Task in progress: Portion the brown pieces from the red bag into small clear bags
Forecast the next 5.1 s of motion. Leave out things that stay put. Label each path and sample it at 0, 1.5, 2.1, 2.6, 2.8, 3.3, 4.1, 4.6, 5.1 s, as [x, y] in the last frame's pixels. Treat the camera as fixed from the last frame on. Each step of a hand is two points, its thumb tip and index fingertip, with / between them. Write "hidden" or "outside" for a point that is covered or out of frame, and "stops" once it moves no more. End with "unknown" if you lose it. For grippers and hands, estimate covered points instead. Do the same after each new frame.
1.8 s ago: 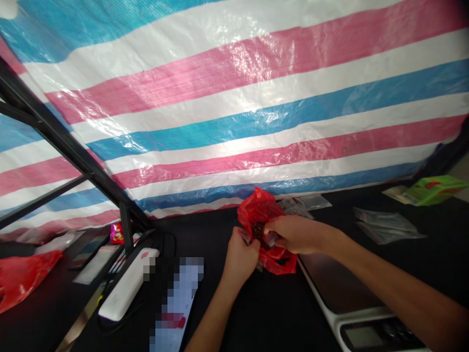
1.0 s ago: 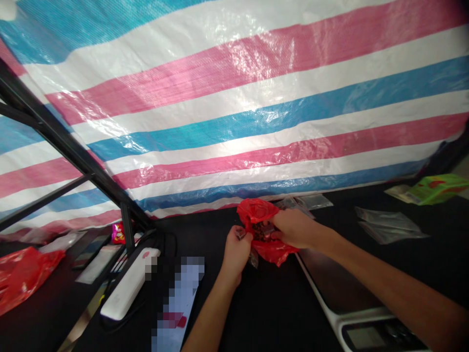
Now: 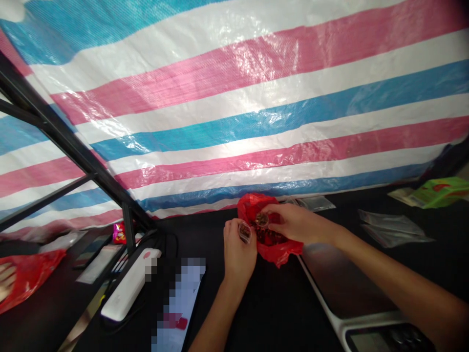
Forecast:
small clear plastic bag of brown pieces: [244, 233] [244, 233] [252, 226] [252, 232] [250, 228] [270, 228] [340, 270] [340, 270] [330, 267]
small clear scoop cup: [262, 220] [261, 228] [268, 231] [275, 234] [275, 234] hidden hidden hidden hidden
left hand: [248, 229]/[248, 231] [254, 230]/[241, 221] [258, 229]/[252, 222] [252, 234]/[253, 234] [254, 229]/[253, 227] [284, 249]/[257, 215] [274, 250]/[269, 225] [272, 265]/[281, 238] [273, 252]/[277, 241]
right hand: [267, 224]/[260, 219] [261, 239]/[253, 231] [266, 221]/[269, 223] [274, 218]/[277, 227] [273, 221]/[270, 224] [286, 226]/[285, 228] [332, 218]/[322, 221] [316, 228]/[315, 234] [317, 235]/[325, 246]

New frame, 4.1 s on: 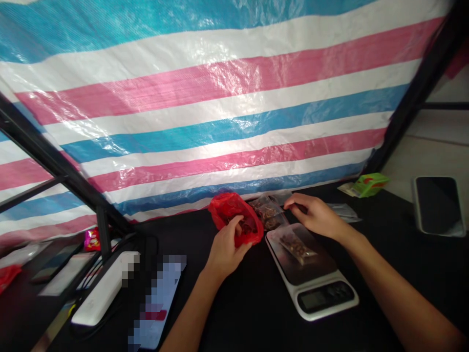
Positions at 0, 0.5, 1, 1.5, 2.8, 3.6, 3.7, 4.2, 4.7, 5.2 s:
small clear plastic bag of brown pieces: [297, 247] [297, 247] [287, 245] [249, 236] [238, 233] [232, 230] [230, 231] [230, 231] [235, 233] [228, 230]
left hand: [247, 238]/[244, 218] [245, 250]/[251, 226] [244, 238]/[247, 228] [252, 238]/[247, 224] [245, 231]/[242, 226] [239, 234]/[235, 231] [238, 235]/[233, 231] [238, 229]/[234, 229] [244, 230]/[240, 230] [236, 226]/[230, 223]
right hand: [292, 208]/[285, 211] [279, 216]/[280, 222] [278, 221]/[285, 229] [260, 229]/[254, 230] [248, 228]/[234, 220] [255, 231]/[247, 228] [254, 232]/[245, 228] [253, 225]/[249, 220] [247, 227]/[237, 225] [244, 235]/[235, 226]

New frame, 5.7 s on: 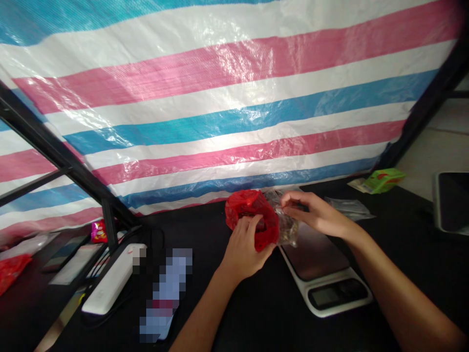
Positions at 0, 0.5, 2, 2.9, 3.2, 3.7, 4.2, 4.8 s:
small clear plastic bag of brown pieces: [287, 226] [302, 244] [259, 225] [238, 224] [238, 226] [248, 225] [278, 224] [311, 247]
left hand: [272, 244]/[263, 217] [254, 228]/[257, 222] [268, 233]/[256, 211] [236, 227]/[237, 223] [238, 225]/[237, 228] [252, 228]/[249, 225] [262, 235]/[256, 213] [248, 225]/[255, 220]
right hand: [282, 210]/[284, 214] [289, 204]/[289, 207] [261, 216]/[264, 221] [272, 206]/[266, 206] [272, 207]/[266, 207] [264, 221]/[255, 214] [283, 208]/[285, 211] [293, 198]/[292, 205]

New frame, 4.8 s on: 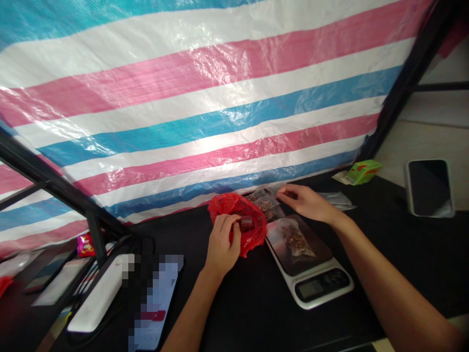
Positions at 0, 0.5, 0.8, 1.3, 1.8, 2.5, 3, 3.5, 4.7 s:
small clear plastic bag of brown pieces: [295, 241] [295, 241] [295, 241] [256, 220] [233, 219] [229, 223] [224, 218] [249, 229] [291, 237]
left hand: [235, 224]/[241, 219] [233, 226]/[241, 222] [235, 227]/[243, 223] [258, 238]/[249, 217] [229, 227]/[231, 215] [225, 230]/[226, 214] [228, 220]/[224, 208] [259, 241]/[251, 216] [243, 229]/[252, 226]
right hand: [276, 194]/[277, 201] [277, 210]/[281, 216] [280, 216]/[287, 223] [264, 211]/[267, 216] [252, 204]/[247, 205] [256, 205]/[250, 207] [255, 210]/[248, 211] [255, 219]/[254, 223] [286, 211]/[275, 211]

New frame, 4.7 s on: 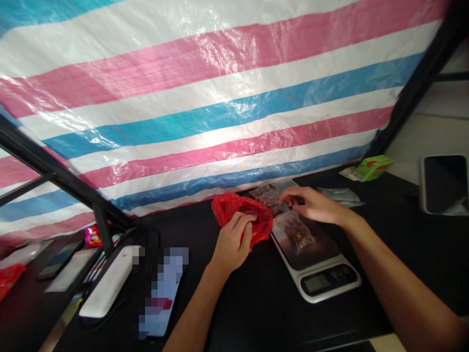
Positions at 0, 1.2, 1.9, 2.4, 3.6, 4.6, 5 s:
small clear plastic bag of brown pieces: [298, 233] [217, 215] [225, 217] [228, 217] [239, 224] [307, 235] [307, 235]
left hand: [250, 225]/[258, 221] [221, 217]/[219, 216] [238, 224]/[230, 213] [231, 220]/[230, 217] [248, 226]/[239, 216] [239, 218]/[239, 212] [229, 213]/[229, 209]
right hand: [293, 207]/[281, 207] [253, 225]/[250, 225] [258, 221]/[248, 213] [256, 213]/[247, 204] [248, 231]/[242, 231] [296, 196]/[287, 197] [294, 202]/[284, 202]

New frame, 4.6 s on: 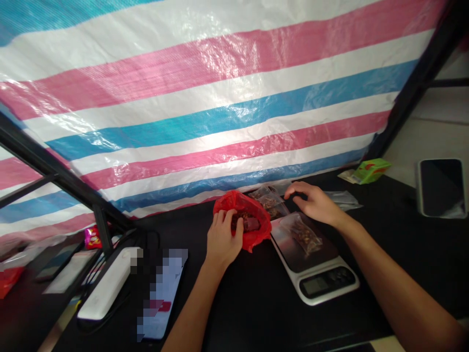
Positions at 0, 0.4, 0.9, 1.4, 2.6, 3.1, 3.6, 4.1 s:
small clear plastic bag of brown pieces: [304, 236] [304, 236] [304, 236] [304, 236] [228, 219] [226, 214] [251, 232] [295, 234]
left hand: [238, 220]/[238, 214] [228, 215]/[228, 211] [217, 213]/[213, 204] [232, 223]/[239, 220] [225, 223]/[225, 216] [229, 216]/[228, 209] [260, 240]/[255, 216] [248, 229]/[249, 211]
right hand: [295, 198]/[285, 199] [293, 204]/[283, 204] [289, 212]/[286, 217] [284, 214]/[291, 219] [260, 214]/[257, 218] [262, 213]/[257, 216] [262, 225]/[261, 226] [281, 207]/[278, 207]

